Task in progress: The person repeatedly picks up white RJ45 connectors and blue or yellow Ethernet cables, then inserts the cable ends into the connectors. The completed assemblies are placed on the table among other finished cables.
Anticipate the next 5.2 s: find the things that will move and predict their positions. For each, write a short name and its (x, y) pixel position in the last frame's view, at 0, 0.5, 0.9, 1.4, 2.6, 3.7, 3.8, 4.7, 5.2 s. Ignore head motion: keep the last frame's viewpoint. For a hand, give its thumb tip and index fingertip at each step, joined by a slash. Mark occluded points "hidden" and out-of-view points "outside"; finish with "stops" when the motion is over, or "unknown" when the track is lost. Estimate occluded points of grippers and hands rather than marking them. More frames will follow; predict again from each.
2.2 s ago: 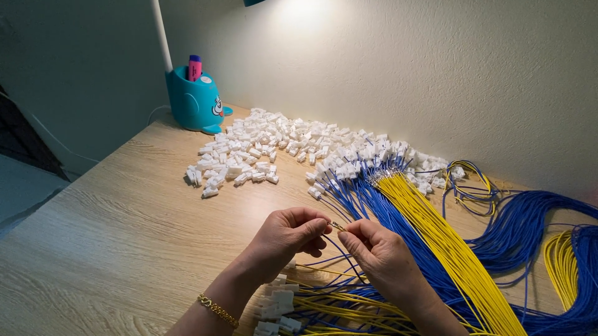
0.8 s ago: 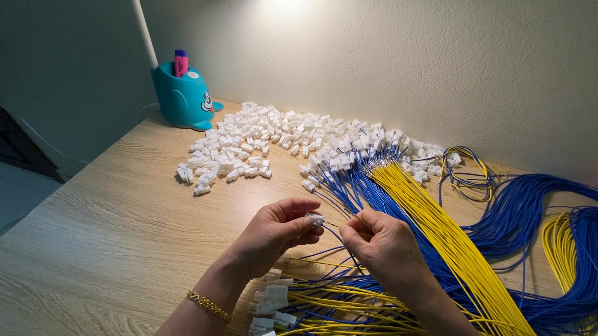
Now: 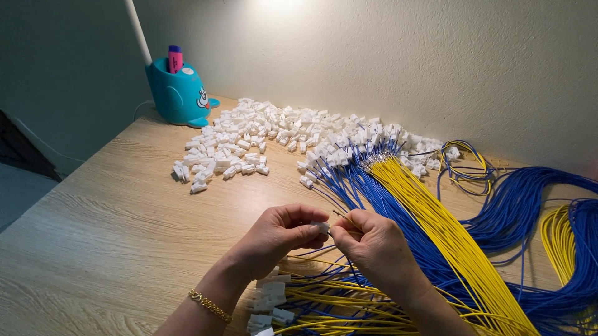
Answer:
white connector with blue wires: (320, 227) (305, 237) (293, 244) (293, 244) (293, 244) hidden hidden hidden hidden
white connector with blue wires: (306, 181) (306, 182) (295, 188) (303, 215) (308, 220) (311, 222) (310, 222) (314, 225) (291, 258)
yellow wire: (332, 231) (317, 260) (315, 255) (315, 255) hidden hidden hidden hidden hidden
yellow wire: (341, 216) (346, 212) (350, 208) (355, 204) (324, 227) (323, 228) (322, 227) (325, 229) (307, 267)
left hand: (321, 230)/(327, 218) (307, 251)/(303, 257) (290, 205)/(289, 191) (302, 212)/(313, 207) (310, 220)/(310, 212) (314, 225)/(315, 218) (313, 226)/(313, 217) (318, 231)/(317, 222) (310, 241)/(306, 249)
right hand: (333, 231)/(336, 239) (338, 198)/(341, 207) (334, 206)/(337, 214) (352, 213)/(350, 225) (331, 233)/(335, 240) (327, 232)/(330, 242) (327, 231)/(327, 239) (323, 231)/(324, 238) (331, 195)/(335, 187)

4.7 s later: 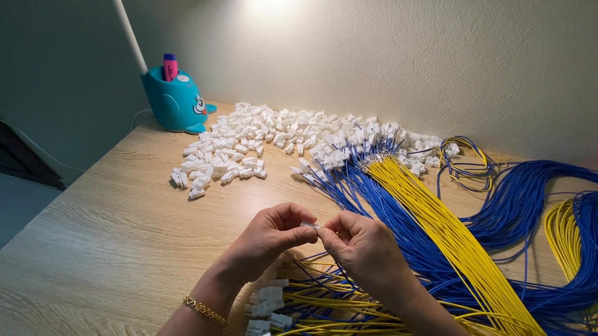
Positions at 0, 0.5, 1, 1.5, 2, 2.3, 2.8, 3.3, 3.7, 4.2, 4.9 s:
white connector with blue wires: (311, 228) (288, 261) hidden hidden hidden hidden hidden hidden hidden hidden hidden
white connector with blue wires: hidden hidden (313, 174) (294, 176) (277, 183) (275, 186) (269, 189) (283, 200) (302, 208) (307, 216) (308, 207)
yellow wire: (321, 231) (305, 270) hidden hidden hidden hidden hidden hidden hidden hidden hidden
yellow wire: hidden hidden hidden hidden hidden hidden (373, 164) (373, 173) (355, 204) (329, 215) (337, 219)
left hand: (315, 233)/(314, 224) (307, 244)/(303, 252) (298, 221)/(304, 219) (294, 183)/(294, 181) (280, 189)/(280, 186) (280, 184)/(285, 185) (272, 188)/(278, 184) (288, 202)/(290, 195) (298, 198)/(309, 200) (311, 204)/(313, 207) (303, 203)/(310, 194)
right hand: (319, 233)/(320, 240) (328, 196)/(332, 188) (326, 184)/(332, 190) (325, 216)/(324, 222) (404, 174)/(409, 180) (400, 169)/(410, 159) (382, 177)/(379, 184) (376, 181)/(379, 186) (355, 210)/(357, 217) (334, 220)/(341, 233) (341, 214)/(343, 219)

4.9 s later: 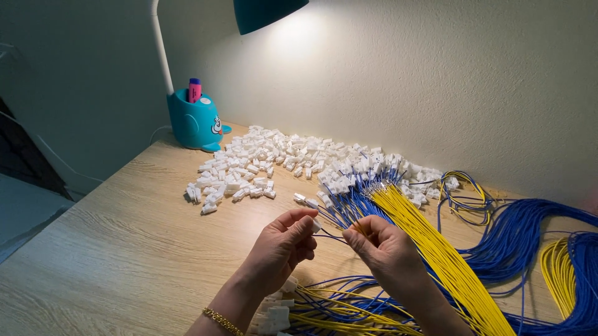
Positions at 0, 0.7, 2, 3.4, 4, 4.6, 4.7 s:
white connector with blue wires: (315, 226) (320, 229) (326, 239) stops
left hand: (311, 221)/(317, 214) (313, 225)/(317, 221) (322, 239)/(328, 226) (320, 239)/(326, 228) (320, 238)/(327, 227) (324, 243)/(330, 231) (322, 243)/(328, 231)
right hand: (346, 234)/(348, 239) (336, 240)/(340, 248) (341, 247)/(348, 256) (347, 245)/(353, 251) (342, 245)/(349, 253) (338, 245)/(348, 259) (337, 245)/(350, 260)

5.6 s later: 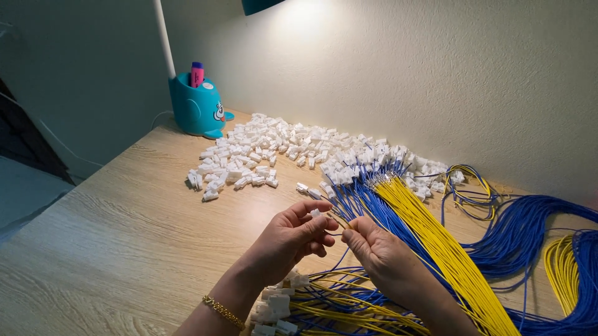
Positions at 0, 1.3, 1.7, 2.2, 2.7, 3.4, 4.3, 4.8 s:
white connector with blue wires: (317, 215) (312, 214) (327, 221) (327, 223) (331, 227) (333, 230) (333, 228) (332, 224)
yellow wire: (342, 223) (336, 234) (345, 225) (345, 227) (345, 231) (342, 233) (341, 231) (342, 227)
left hand: (324, 219)/(331, 209) (311, 213)/(314, 200) (321, 218)/(329, 212) (321, 214)/(331, 217) (326, 221)/(334, 221) (332, 224)/(336, 225) (330, 221)/(335, 223) (327, 216)/(333, 220)
right hand: (345, 233)/(349, 249) (342, 239)/(341, 245) (355, 230)/(357, 239) (356, 230)/(360, 243) (353, 231)/(368, 251) (348, 233)/(362, 253) (347, 232)/(349, 242) (348, 229)/(351, 237)

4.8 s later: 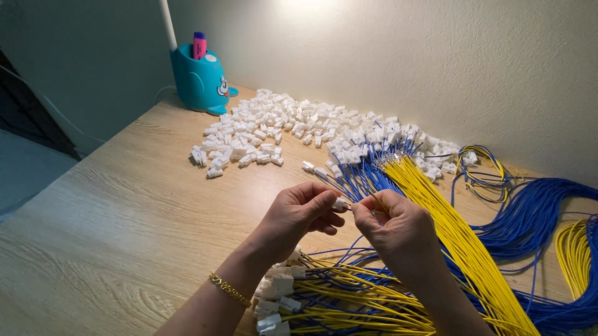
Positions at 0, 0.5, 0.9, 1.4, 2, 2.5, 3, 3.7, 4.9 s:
white connector with blue wires: (339, 204) (336, 204) (333, 204) (330, 209) (330, 202) (294, 254) (293, 250) hidden hidden
white connector with blue wires: hidden hidden hidden hidden hidden hidden (334, 171) (317, 197) (332, 204)
yellow wire: (349, 207) (346, 207) (341, 207) (342, 210) (341, 208) (313, 260) (313, 261) hidden hidden
yellow wire: hidden hidden hidden hidden hidden hidden hidden (360, 193) (344, 208)
left hand: (334, 195)/(340, 200) (333, 195)/(337, 194) (330, 198)/(335, 196) (335, 208)/(338, 205) (332, 202)/(335, 196) (326, 242)/(328, 247) (321, 212)/(327, 210) (315, 189)/(319, 184) (328, 201)/(332, 195)
right hand: (355, 209)/(359, 218) (354, 208)/(356, 213) (348, 205)/(351, 213) (343, 211)/(349, 220) (349, 210)/(349, 218) (364, 205)/(371, 209) (357, 208)/(368, 220) (363, 200)/(354, 206) (351, 211)/(352, 215)

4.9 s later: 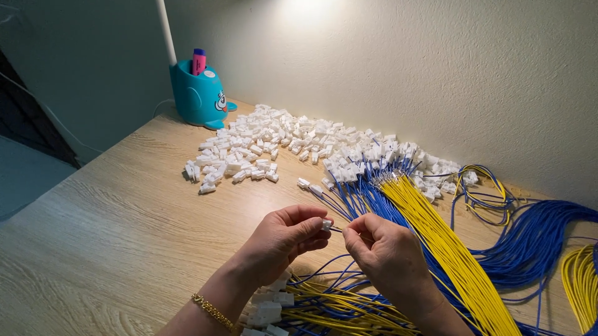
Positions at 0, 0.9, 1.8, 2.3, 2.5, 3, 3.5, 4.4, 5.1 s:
white connector with blue wires: (326, 225) (284, 266) (284, 266) (284, 266) (284, 266) hidden hidden hidden hidden
white connector with blue wires: (304, 184) (304, 184) (301, 189) (300, 191) (291, 194) (309, 216) (310, 218) (319, 228) (321, 237)
yellow wire: (339, 229) (304, 274) (304, 274) (304, 274) (304, 274) hidden hidden hidden hidden
yellow wire: hidden (391, 201) (386, 197) (380, 194) (375, 198) (334, 216) (336, 220) (335, 229) (331, 236)
left hand: (321, 222)/(327, 215) (306, 238)/(319, 233) (308, 204)/(317, 183) (298, 197)/(301, 190) (295, 198)/(296, 192) (307, 215)/(311, 209) (301, 211)/(313, 210) (317, 220)/(324, 220) (320, 227)/(327, 232)
right hand: (345, 233)/(346, 237) (393, 206)/(388, 201) (395, 204)/(388, 203) (387, 195)/(378, 197) (381, 200)/(372, 201) (342, 226)/(337, 227) (346, 228)/(342, 225) (338, 230)/(350, 241) (338, 233)/(336, 244)

